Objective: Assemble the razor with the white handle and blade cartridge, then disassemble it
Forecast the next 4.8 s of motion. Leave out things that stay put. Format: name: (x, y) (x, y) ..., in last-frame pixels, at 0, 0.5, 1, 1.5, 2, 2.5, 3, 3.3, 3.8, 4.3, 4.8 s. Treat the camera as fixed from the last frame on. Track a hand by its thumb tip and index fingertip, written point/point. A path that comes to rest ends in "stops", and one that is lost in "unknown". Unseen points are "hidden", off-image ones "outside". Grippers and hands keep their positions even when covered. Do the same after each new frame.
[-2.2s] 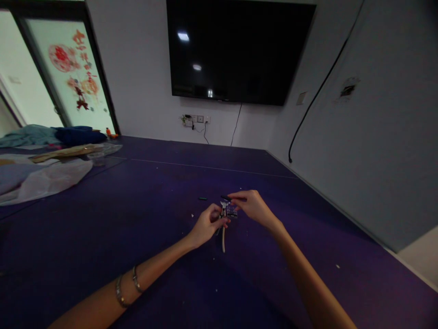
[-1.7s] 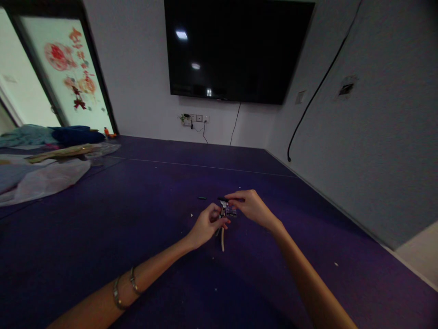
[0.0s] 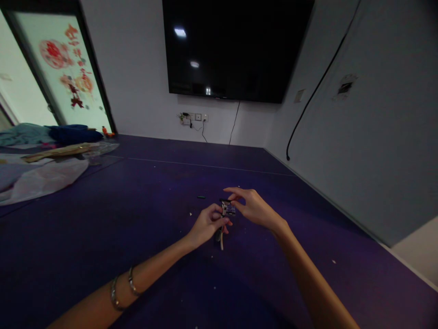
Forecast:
razor with white and black handle: (221, 222) (218, 214) (209, 209) (211, 213) (212, 219) stops
razor blade cartridge: (225, 201) (224, 195) (214, 184) (216, 199) (217, 206) (216, 206) (216, 206) (216, 206) (216, 206) (216, 206) hidden
small dark blade cover: (201, 196) (201, 196) (201, 196) (201, 196) (201, 196) (201, 196) (201, 196) (201, 197) (201, 196) (211, 193) (225, 207)
left hand: (231, 219)/(223, 215) (226, 209)/(223, 207) (214, 195)/(218, 195) (190, 181)/(195, 185) (192, 184)/(199, 188) (194, 192)/(198, 191) (195, 197)/(197, 196) (199, 198)/(200, 197) (199, 197)/(200, 198) (208, 193)/(210, 195) (221, 207)/(223, 210)
right hand: (235, 202)/(222, 190) (233, 194)/(229, 183) (211, 211)/(216, 221) (216, 214)/(220, 224) (213, 220)/(216, 221) (231, 207)/(230, 210) (244, 211)/(241, 213) (244, 213)/(241, 214) (244, 214)/(240, 215) (243, 207)/(239, 205) (231, 211)/(227, 207)

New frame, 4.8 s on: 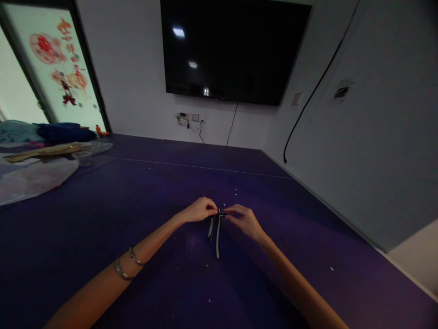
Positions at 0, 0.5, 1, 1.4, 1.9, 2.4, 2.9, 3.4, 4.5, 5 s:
razor with white and black handle: (211, 226) (211, 226) (211, 226) (211, 226) (211, 226) (211, 226) (211, 226) (211, 226) (211, 219) (220, 212)
razor blade cartridge: hidden hidden hidden hidden hidden hidden hidden hidden (212, 210) (220, 197)
small dark blade cover: (221, 212) (230, 208) (227, 210) (227, 211) (226, 211) (227, 213) (226, 213) hidden hidden hidden
left hand: (217, 211)/(220, 214) (218, 215)/(222, 206) (223, 219)/(225, 212) (223, 219)/(226, 212) (223, 219)/(227, 213) (224, 219)/(226, 216) (224, 220)/(227, 215) (227, 221)/(230, 208) (214, 228)/(209, 229) (219, 219)/(215, 220)
right hand: (227, 216)/(223, 212) (236, 210)/(233, 208) (232, 211)/(228, 210) (231, 211)/(228, 210) (231, 213)/(228, 212) (232, 213)/(228, 213) (232, 212)/(228, 213) (239, 207)/(235, 207) (239, 208)/(236, 208) (228, 207)/(227, 207)

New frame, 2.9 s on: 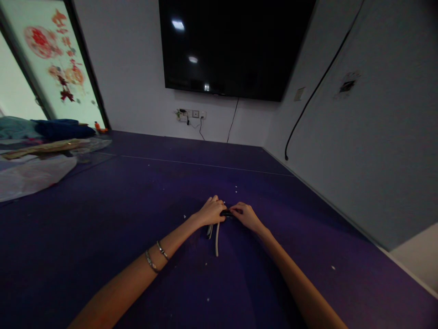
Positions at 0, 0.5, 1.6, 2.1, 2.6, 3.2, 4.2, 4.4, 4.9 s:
razor with white and black handle: (209, 228) (209, 228) (211, 218) (220, 210) (243, 218) (300, 233) stops
razor blade cartridge: hidden hidden (212, 208) (221, 195) (243, 198) (289, 217) stops
long curved white handle: (217, 233) (217, 233) (217, 233) (217, 233) (217, 233) (220, 230) (251, 233) (259, 235) (321, 234)
left hand: (224, 218)/(227, 213) (227, 218)/(230, 205) (214, 226)/(209, 227) (220, 217)/(215, 218) (237, 224)/(231, 223) (225, 232)/(216, 233) (244, 233)/(237, 232) (253, 235)/(245, 234) (236, 215)/(233, 216)
right hand: (232, 210)/(228, 211) (239, 205)/(236, 205) (239, 206)/(237, 206) (228, 205)/(227, 205) (241, 209)/(241, 209) (295, 227)/(293, 228) (247, 219)/(247, 216) (252, 220)/(254, 215) (307, 218)/(302, 214)

